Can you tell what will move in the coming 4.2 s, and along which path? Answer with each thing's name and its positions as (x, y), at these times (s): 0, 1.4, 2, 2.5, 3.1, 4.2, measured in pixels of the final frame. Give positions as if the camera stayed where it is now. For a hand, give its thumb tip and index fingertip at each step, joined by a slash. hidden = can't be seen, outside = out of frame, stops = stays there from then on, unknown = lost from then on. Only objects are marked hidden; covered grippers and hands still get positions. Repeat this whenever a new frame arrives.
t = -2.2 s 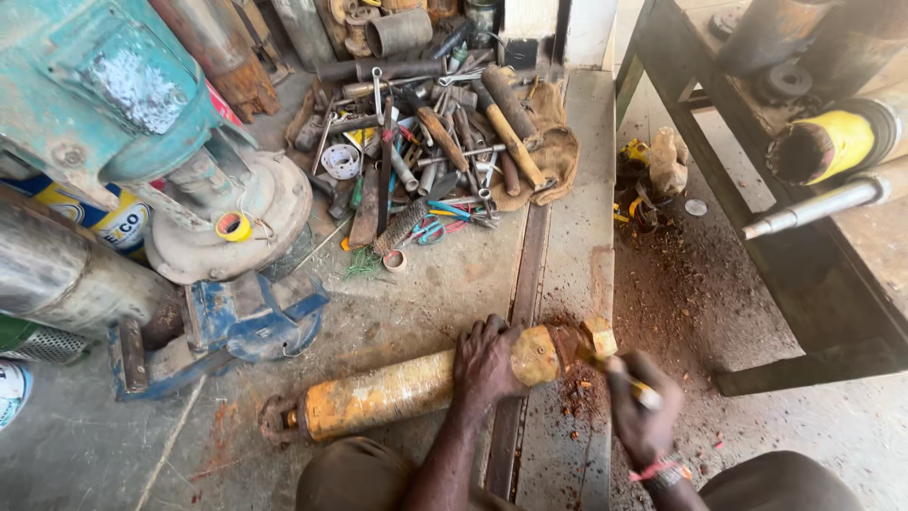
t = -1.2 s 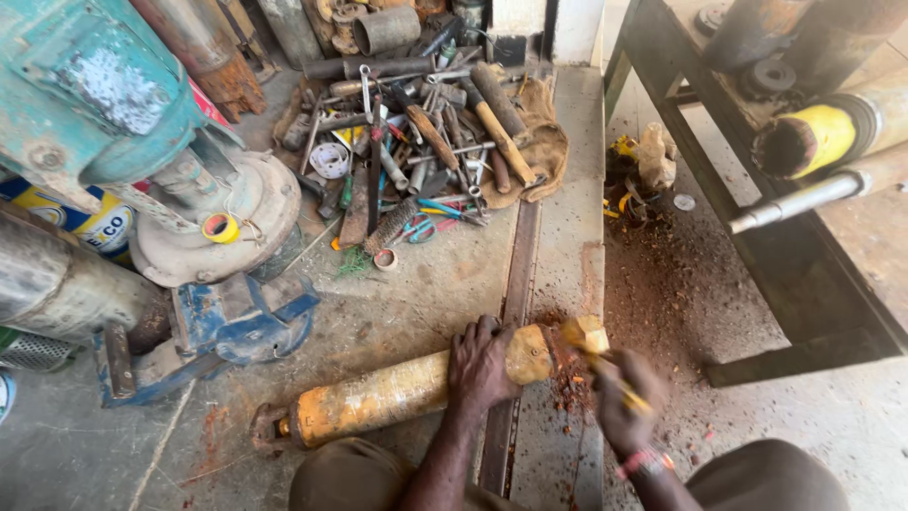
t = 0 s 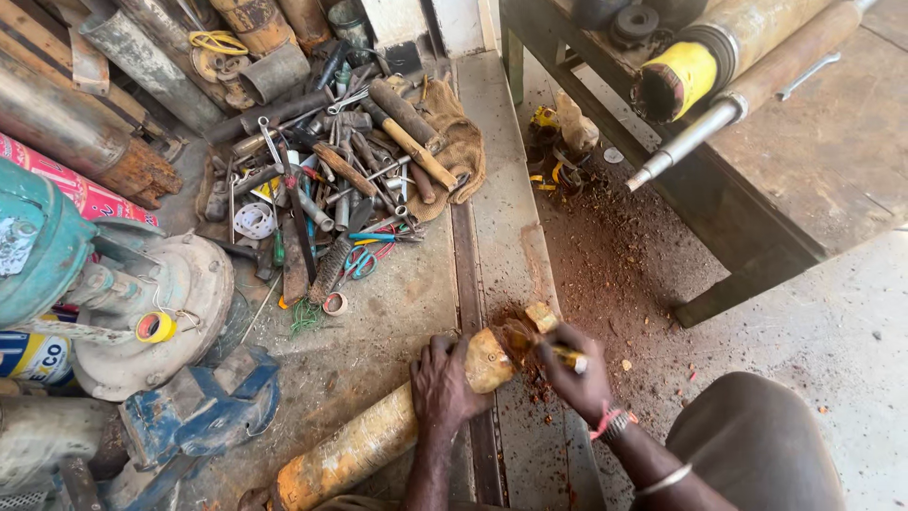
yellow metal chisel: (558, 352) (596, 318) (587, 327) (587, 327) (575, 332) (570, 340)

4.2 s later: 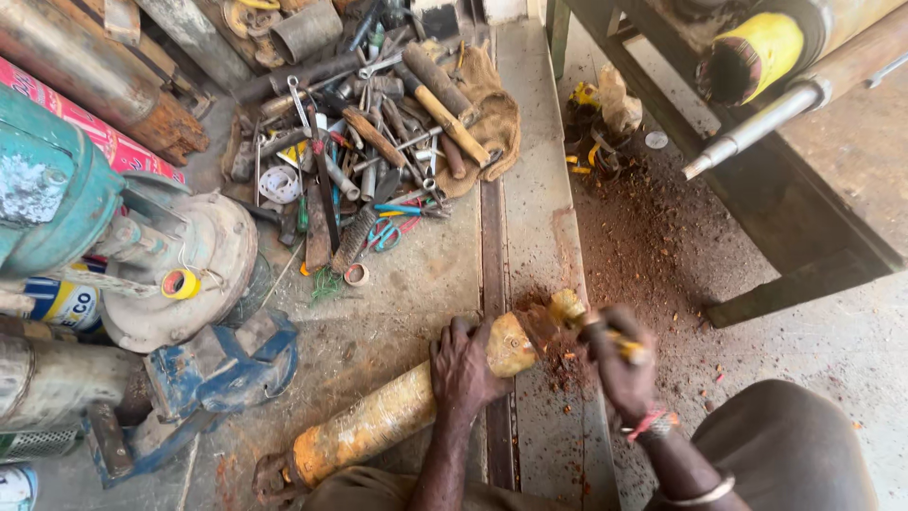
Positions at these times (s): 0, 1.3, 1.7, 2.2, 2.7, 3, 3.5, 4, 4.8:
rusty yellow pump cylinder with hex nut end: (417, 393) (415, 392) (418, 389) (418, 394) (418, 397) (417, 397) (497, 359) (447, 377) (420, 408)
yellow metal chisel: (603, 332) (570, 351) (593, 344) (581, 329) (584, 330) (583, 329) (537, 384) (658, 323) (614, 344)
left hand: (509, 385)/(483, 311) (505, 385)/(478, 317) (501, 383)/(476, 317) (508, 384)/(481, 313) (513, 386)/(483, 318) (520, 385)/(482, 313) (575, 341)/(564, 263) (520, 383)/(507, 305) (499, 401)/(482, 334)
right hand: (587, 319)/(581, 326) (576, 336)/(576, 340) (575, 328)/(575, 338) (586, 320)/(580, 324) (589, 313)/(586, 327) (588, 323)/(584, 328) (541, 375)/(536, 373) (658, 318)/(649, 324) (599, 338)/(599, 323)

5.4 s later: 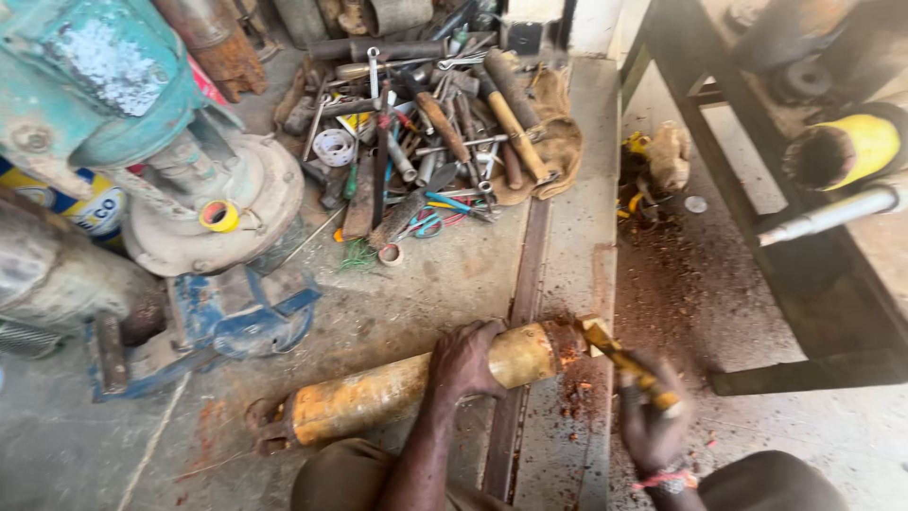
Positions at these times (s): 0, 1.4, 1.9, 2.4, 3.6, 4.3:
yellow metal chisel: (630, 366) (601, 361) (656, 359) (632, 360) (609, 363) (635, 350)
right hand: (626, 356)/(626, 344) (587, 367)/(582, 350) (665, 355)/(657, 350) (624, 351)/(609, 353) (626, 346)/(611, 345) (637, 353)/(622, 346)

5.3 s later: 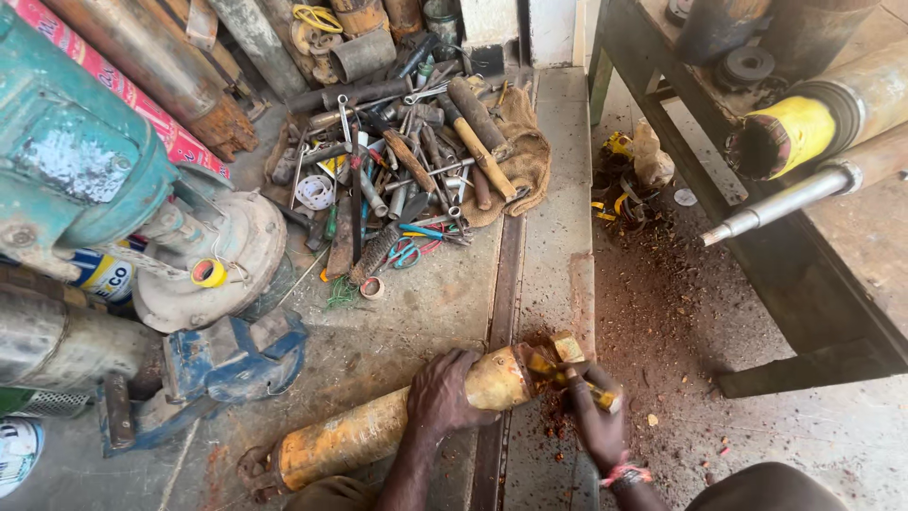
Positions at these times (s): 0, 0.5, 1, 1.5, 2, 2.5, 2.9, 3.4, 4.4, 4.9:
yellow metal chisel: (575, 382) (623, 359) (604, 381) (576, 387) (572, 387) (608, 380) (579, 384) (581, 381) (609, 393) (582, 392)
right hand: (585, 374)/(571, 371) (623, 359)/(619, 365) (589, 371)/(585, 371) (574, 382)/(572, 387) (567, 384)/(563, 385) (608, 370)/(600, 369) (580, 374)/(574, 384) (580, 372)/(580, 384) (593, 374)/(590, 380) (582, 390)/(579, 393)

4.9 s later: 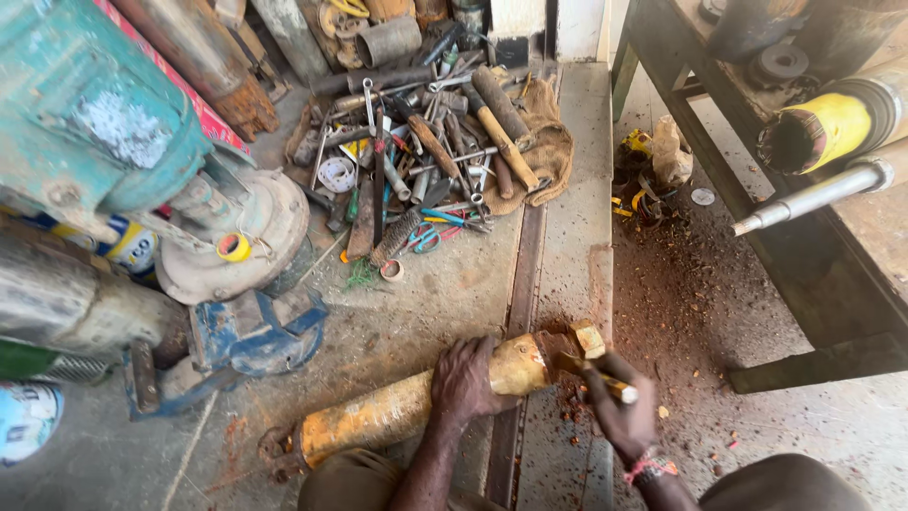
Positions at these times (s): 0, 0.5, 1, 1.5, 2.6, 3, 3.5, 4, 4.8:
rusty yellow pump cylinder with hex nut end: (428, 395) (425, 397) (428, 402) (429, 403) (427, 400) (414, 379) (424, 395) stops
yellow metal chisel: (596, 376) (593, 369) (611, 367) (613, 365) (616, 365) (634, 371) (615, 372) (583, 369) (577, 370)
left hand: (512, 406)/(489, 339) (510, 413)/(489, 347) (518, 413)/(491, 349) (519, 415)/(492, 349) (517, 403)/(494, 339) (490, 400)/(465, 324) (489, 406)/(470, 336) (493, 413)/(473, 338) (495, 420)/(476, 346)
right hand: (596, 374)/(592, 377) (593, 358)/(587, 363) (613, 354)/(608, 355) (611, 350)/(608, 358) (626, 352)/(609, 359) (654, 365)/(631, 359) (621, 370)/(609, 359) (592, 368)/(581, 364) (583, 371)/(574, 363)

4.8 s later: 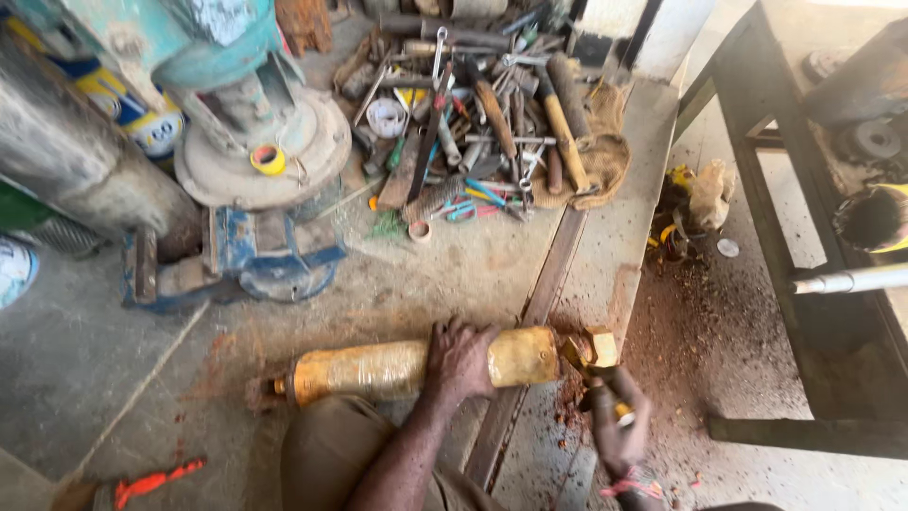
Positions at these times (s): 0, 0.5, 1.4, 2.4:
yellow metal chisel: (597, 383) (623, 394) (601, 386) (614, 388)
right hand: (604, 385)/(596, 376) (633, 385)/(620, 376) (604, 388)/(594, 380) (616, 382)/(604, 382)

